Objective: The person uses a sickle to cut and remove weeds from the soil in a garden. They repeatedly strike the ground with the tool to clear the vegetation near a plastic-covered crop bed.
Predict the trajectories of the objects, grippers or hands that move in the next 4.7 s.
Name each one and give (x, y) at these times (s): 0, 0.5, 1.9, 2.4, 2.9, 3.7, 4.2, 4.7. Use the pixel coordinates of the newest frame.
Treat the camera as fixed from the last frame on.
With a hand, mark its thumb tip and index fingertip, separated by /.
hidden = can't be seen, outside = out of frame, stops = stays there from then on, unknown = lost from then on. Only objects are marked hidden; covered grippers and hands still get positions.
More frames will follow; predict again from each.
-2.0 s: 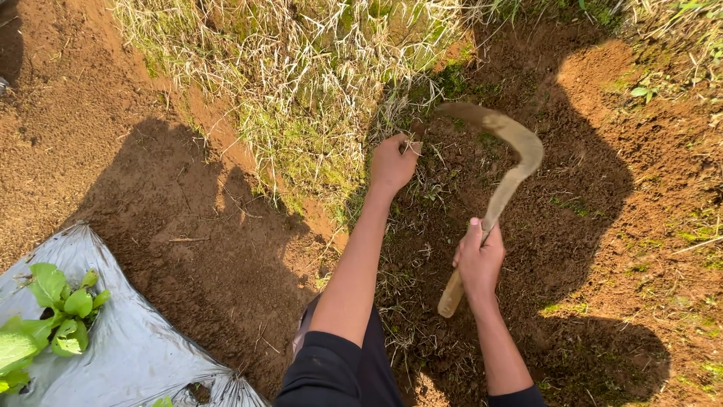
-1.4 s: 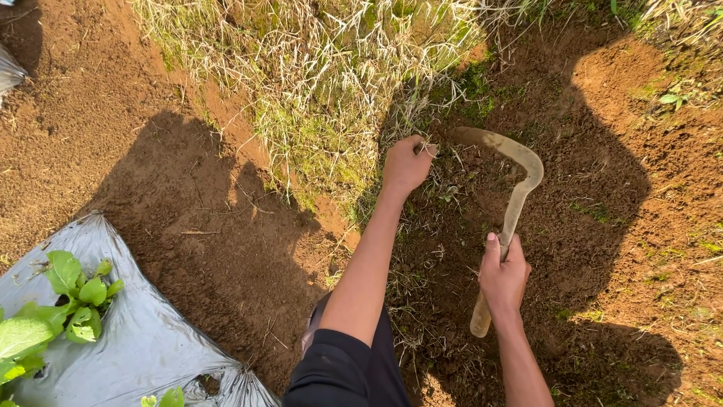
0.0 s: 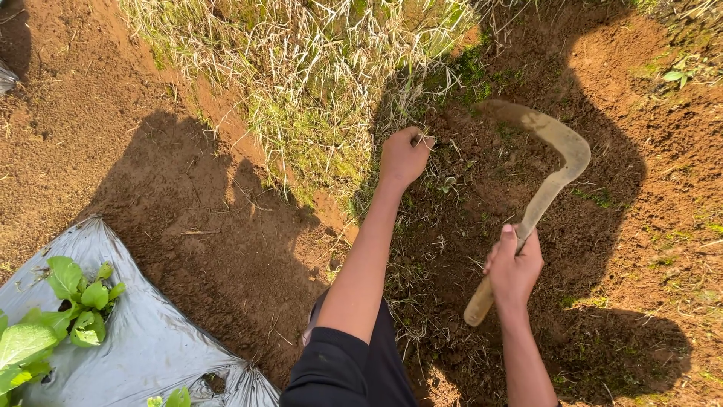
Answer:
curved sickle with wooden handle: (549, 189) (533, 189) (513, 199) (492, 203) (501, 216) (497, 220) (499, 217) (486, 238)
small tuft of dry grass: (424, 139) (419, 140) (413, 151) (416, 153) (407, 164) (431, 159) (424, 158) (420, 168)
left hand: (432, 141)/(429, 152) (425, 142)/(424, 155) (426, 149)/(415, 171) (427, 152)/(417, 176) (415, 160)/(406, 177) (433, 165)/(426, 156) (431, 163)/(424, 154) (426, 176)/(419, 160)
right hand: (510, 230)/(500, 231) (493, 226)/(484, 228) (479, 234)/(469, 239) (467, 238)/(458, 242) (469, 253)/(458, 254) (471, 252)/(462, 257) (470, 253)/(460, 255) (461, 271)/(454, 275)

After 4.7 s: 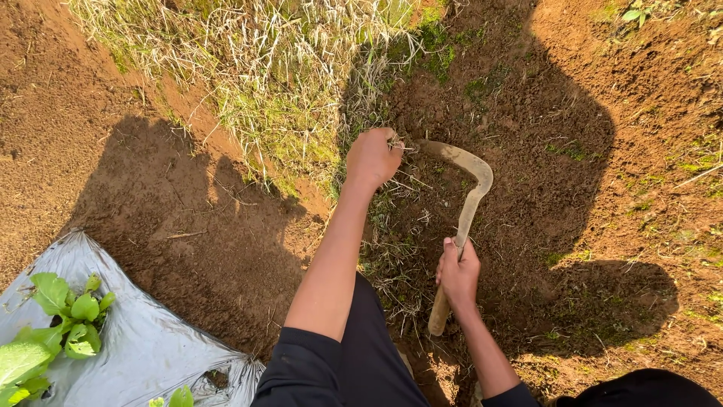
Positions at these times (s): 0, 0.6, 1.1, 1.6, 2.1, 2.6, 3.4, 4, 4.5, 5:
curved sickle with wooden handle: (470, 207) (504, 190) (524, 188) (511, 185) (495, 189) (469, 194) (444, 200) (469, 227) (448, 227) (446, 221)
small tuft of dry grass: (396, 144) (413, 197) hidden hidden hidden hidden hidden hidden hidden hidden
left hand: (403, 151)/(395, 136) (422, 190)/(413, 198) (439, 149)/(415, 127) (421, 139)/(418, 140) (403, 155)/(390, 169) (379, 160)/(366, 159) (376, 152)/(367, 154) (398, 162)/(389, 168) (378, 151)/(370, 157) (365, 179)/(340, 174)
right hand: (449, 243)/(442, 248) (476, 226)/(468, 230) (488, 224)/(480, 226) (480, 222)/(472, 225) (471, 226)/(463, 231) (450, 229)/(443, 233) (436, 234)/(431, 235) (457, 257)/(450, 265) (440, 258)/(435, 269) (436, 252)/(429, 262)

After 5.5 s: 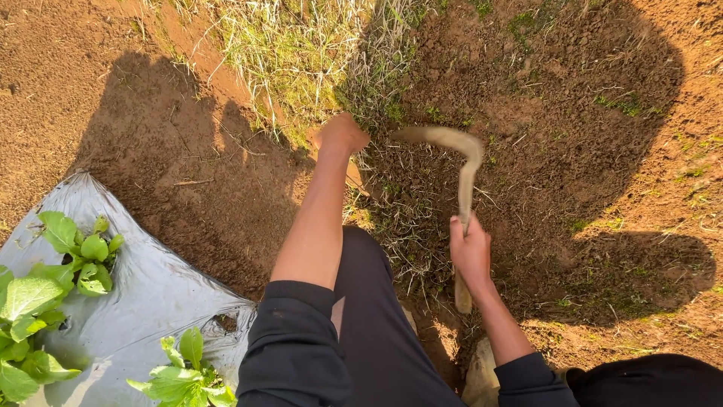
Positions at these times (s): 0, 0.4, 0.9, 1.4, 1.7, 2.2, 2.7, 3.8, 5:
curved sickle with wooden handle: (465, 187) (474, 159) (442, 146) (434, 158) (439, 169) (430, 190) (423, 191) (421, 169) (429, 186)
left hand: (362, 137)/(351, 136) (358, 138)/(354, 139) (355, 146)/(360, 157) (354, 156)/(360, 168) (350, 159)/(358, 169) (343, 163)/(350, 175) (343, 170)/(351, 180) (352, 177)/(353, 180) (354, 174)/(335, 154)
right hand: (456, 222)/(448, 228) (452, 197)/(443, 203) (423, 184)/(414, 190) (422, 195)/(415, 203) (431, 207)/(426, 212) (426, 227)/(423, 236) (421, 225)/(417, 232) (412, 206)/(406, 213) (420, 222)/(412, 226)

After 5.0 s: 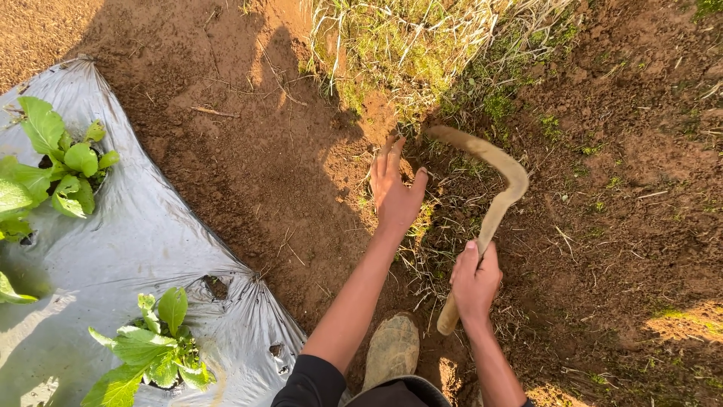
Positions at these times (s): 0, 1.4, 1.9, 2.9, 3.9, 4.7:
curved sickle with wooden handle: (497, 210) (514, 207) (516, 211) (502, 193) (485, 231) (504, 223)
left hand: (421, 171)/(405, 139) (423, 171)/(406, 137) (420, 171)/(402, 137) (415, 176)/(395, 146) (429, 182)/(429, 167) (424, 195)/(411, 172)
right hand: (472, 247)/(460, 249) (487, 244)/(476, 248) (489, 246)/(478, 250) (483, 233)/(473, 240) (470, 264)/(461, 269) (488, 257)/(482, 269)

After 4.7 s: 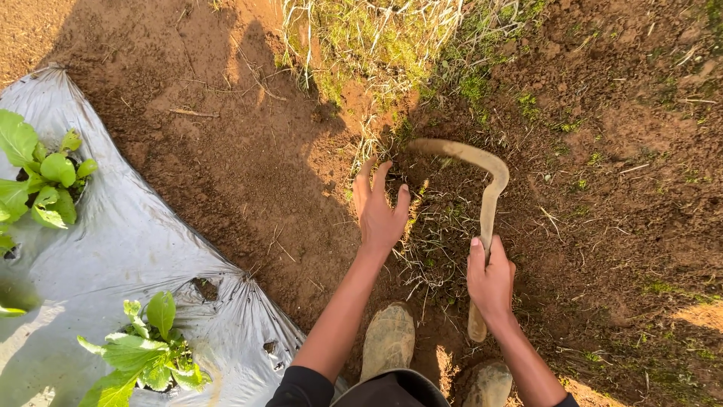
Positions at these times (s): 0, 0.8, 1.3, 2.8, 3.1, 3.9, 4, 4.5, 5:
curved sickle with wooden handle: (488, 207) (440, 148) (452, 216) outside outside outside outside outside outside
left hand: (405, 184)/(391, 161) (404, 190)/(394, 175) (395, 177)/(378, 156) (545, 116)/(536, 68) (513, 92)/(491, 23) (604, 52)/outside (716, 4)/outside outside (672, 46)/(650, 2)
right hand: (475, 243)/(469, 255) (429, 192)/(426, 197) (457, 256)/(456, 263) outside outside outside outside outside outside

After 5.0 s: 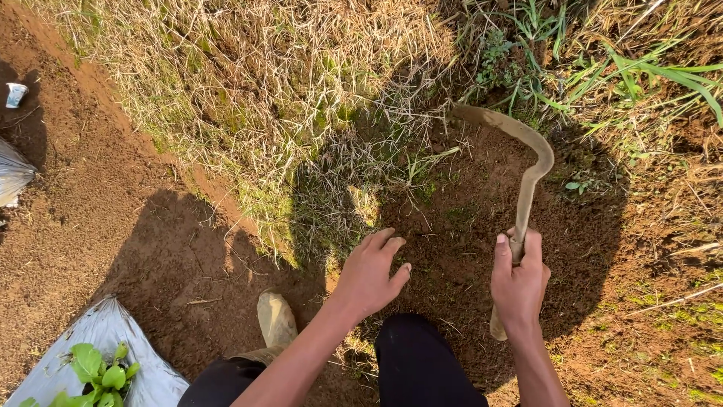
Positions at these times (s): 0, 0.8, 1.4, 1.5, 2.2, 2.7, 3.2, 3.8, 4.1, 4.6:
curved sickle with wooden handle: (526, 193) (501, 192) (481, 188) (488, 177) (467, 214) (484, 195) (477, 193) (464, 208) (479, 201) (499, 216)
left hand: (407, 267)/(403, 241) (408, 281)/(405, 256) (404, 286)/(397, 256) (405, 288)/(398, 258) (411, 290)/(404, 260) (414, 296)/(408, 265) (421, 299)/(414, 268) (422, 295)/(417, 270) (427, 292)/(420, 266) (433, 263)/(421, 236)
right hand: (505, 241)/(504, 238) (476, 235)/(474, 230) (452, 226)/(452, 231) (457, 215)/(457, 218) (444, 254)/(442, 258) (455, 235)/(453, 238) (446, 233)/(445, 236) (446, 248)/(442, 247) (462, 243)/(457, 242) (481, 259)/(476, 259)

